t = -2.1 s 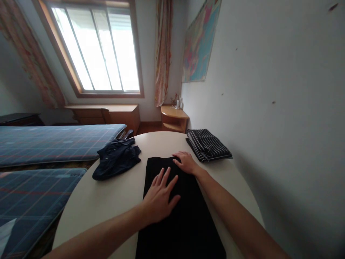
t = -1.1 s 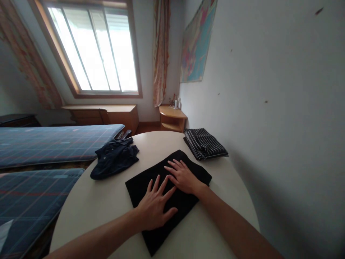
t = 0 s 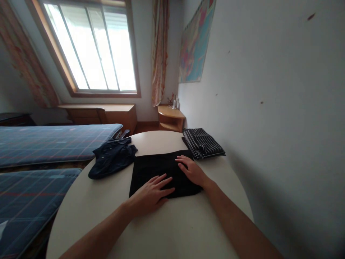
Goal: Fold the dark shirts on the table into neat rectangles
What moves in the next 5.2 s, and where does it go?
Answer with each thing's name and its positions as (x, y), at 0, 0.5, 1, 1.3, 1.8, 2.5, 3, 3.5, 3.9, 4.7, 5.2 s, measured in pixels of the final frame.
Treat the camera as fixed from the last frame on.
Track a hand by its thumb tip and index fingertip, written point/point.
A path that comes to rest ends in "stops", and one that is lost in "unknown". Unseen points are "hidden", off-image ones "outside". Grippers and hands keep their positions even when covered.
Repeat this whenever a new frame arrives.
black shirt: (166, 174) (168, 181) (169, 182) (169, 182) (170, 182) (170, 182) (170, 182) (171, 182) (172, 184) (161, 185) (156, 185)
left hand: (166, 198)/(176, 189) (172, 222)/(183, 210) (170, 200)/(172, 181) (171, 201)/(172, 182) (173, 206)/(177, 184) (173, 212)/(181, 189) (175, 213)/(179, 187) (172, 201)/(175, 181) (159, 185)/(160, 172) (138, 159)/(144, 163) (141, 163)/(142, 165)
right hand: (178, 164)/(174, 160) (169, 172)/(167, 165) (168, 175)/(165, 166) (179, 166)/(179, 162) (193, 166)/(201, 170) (194, 166)/(199, 163) (194, 165)/(199, 162) (193, 162)/(198, 161) (194, 158)/(196, 156) (157, 155)/(159, 148) (138, 179)/(141, 170)

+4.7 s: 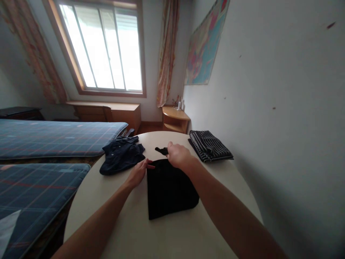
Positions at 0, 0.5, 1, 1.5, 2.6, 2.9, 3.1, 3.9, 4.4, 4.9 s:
black shirt: (170, 186) (166, 185) (167, 184) (169, 181) (170, 185) (167, 186) (167, 186) (171, 183) (171, 179) (174, 176)
left hand: (149, 159)/(153, 162) (151, 162)/(151, 165) (153, 163)/(153, 159) (152, 163)/(153, 163) (154, 162)/(154, 162) (152, 161)/(153, 162) (152, 162)/(152, 164) (164, 180)/(160, 165) (175, 200)/(173, 191) (172, 193)/(175, 193)
right hand: (168, 156)/(169, 149) (149, 178)/(151, 170) (158, 213)/(155, 188) (173, 197)/(166, 187) (166, 164)/(164, 165) (161, 155)/(160, 155) (162, 155)/(162, 156) (175, 161)/(176, 162) (176, 164)/(181, 166) (179, 161)/(184, 165)

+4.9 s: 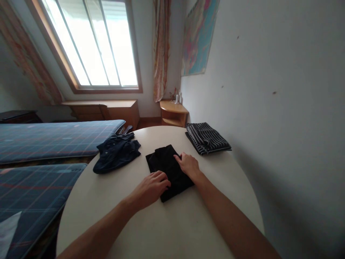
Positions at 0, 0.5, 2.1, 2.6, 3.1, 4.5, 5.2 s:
black shirt: (169, 170) (172, 170) (205, 133) (203, 133) (207, 135) stops
navy collared button shirt: (117, 153) (117, 153) (117, 153) (117, 153) (117, 151) (170, 172) (171, 172)
left hand: (166, 188)/(170, 188) (168, 183)/(168, 168) (163, 179)/(166, 168) (164, 179)/(166, 168) (133, 160)/(129, 151) (155, 166)/(155, 161) (143, 155)/(145, 167)
right hand: (175, 155)/(180, 158) (178, 153)/(182, 156) (207, 128)/(208, 127) (203, 129)/(204, 129) (180, 151)/(180, 150) (176, 164)/(178, 160) (189, 155)/(187, 153)

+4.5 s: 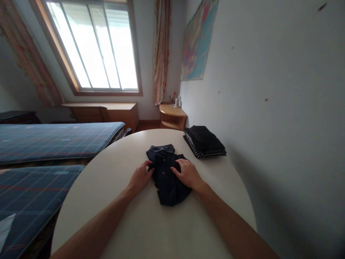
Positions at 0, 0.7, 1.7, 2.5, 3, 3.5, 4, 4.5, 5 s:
navy collared button shirt: (168, 175) (169, 174) (164, 181) (164, 192) (166, 181) (165, 180) (163, 177) (164, 172) (162, 169)
left hand: (152, 168)/(153, 164) (141, 157)/(143, 169) (127, 160)/(129, 159) (132, 163)/(132, 163) (135, 161)/(130, 158) (126, 168)/(122, 166) (128, 159)/(123, 152) (139, 167)/(136, 162) (132, 158)/(127, 153)
right hand: (173, 166)/(175, 162) (186, 158)/(184, 156) (177, 163)/(172, 161) (180, 169)/(181, 171) (187, 159)/(188, 160) (187, 152)/(186, 153) (184, 167)/(189, 167) (188, 156)/(187, 154) (186, 182)/(185, 170)

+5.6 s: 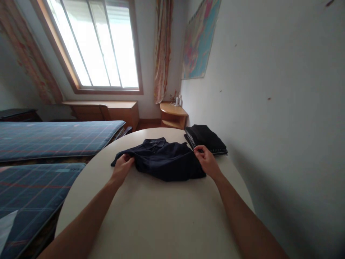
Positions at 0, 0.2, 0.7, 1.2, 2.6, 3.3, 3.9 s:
navy collared button shirt: (163, 161) (162, 156) (163, 157) (162, 159) (157, 161) (156, 164) (158, 161)
left hand: (136, 156)/(135, 154) (129, 152)/(126, 146) (128, 153)/(122, 143) (136, 162)/(128, 152) (126, 155)/(124, 142) (135, 164)/(123, 146) (137, 159)/(124, 138)
right hand: (195, 151)/(194, 151) (198, 148)/(199, 139) (194, 155)/(196, 141) (192, 158)/(196, 143) (183, 165)/(181, 164) (186, 160)/(184, 159) (174, 172)/(176, 159)

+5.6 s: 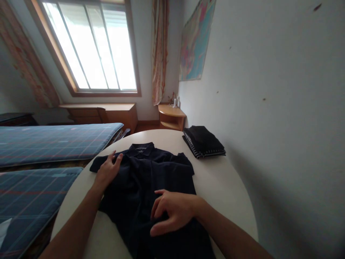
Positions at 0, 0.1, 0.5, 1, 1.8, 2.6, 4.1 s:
navy collared button shirt: (151, 193) (150, 193) (152, 193) (152, 184) (154, 181) (153, 176) (154, 160)
left hand: (121, 154)/(116, 152) (125, 156)/(118, 154) (136, 163)/(132, 154) (143, 171)/(143, 163) (143, 170)/(141, 162) (120, 165)/(119, 158) (161, 189)/(162, 178)
right hand: (153, 237)/(162, 229) (149, 246)/(155, 236) (155, 169)/(158, 160) (154, 150)/(162, 145) (150, 156)/(159, 148) (152, 172)/(155, 163) (167, 184)/(164, 171)

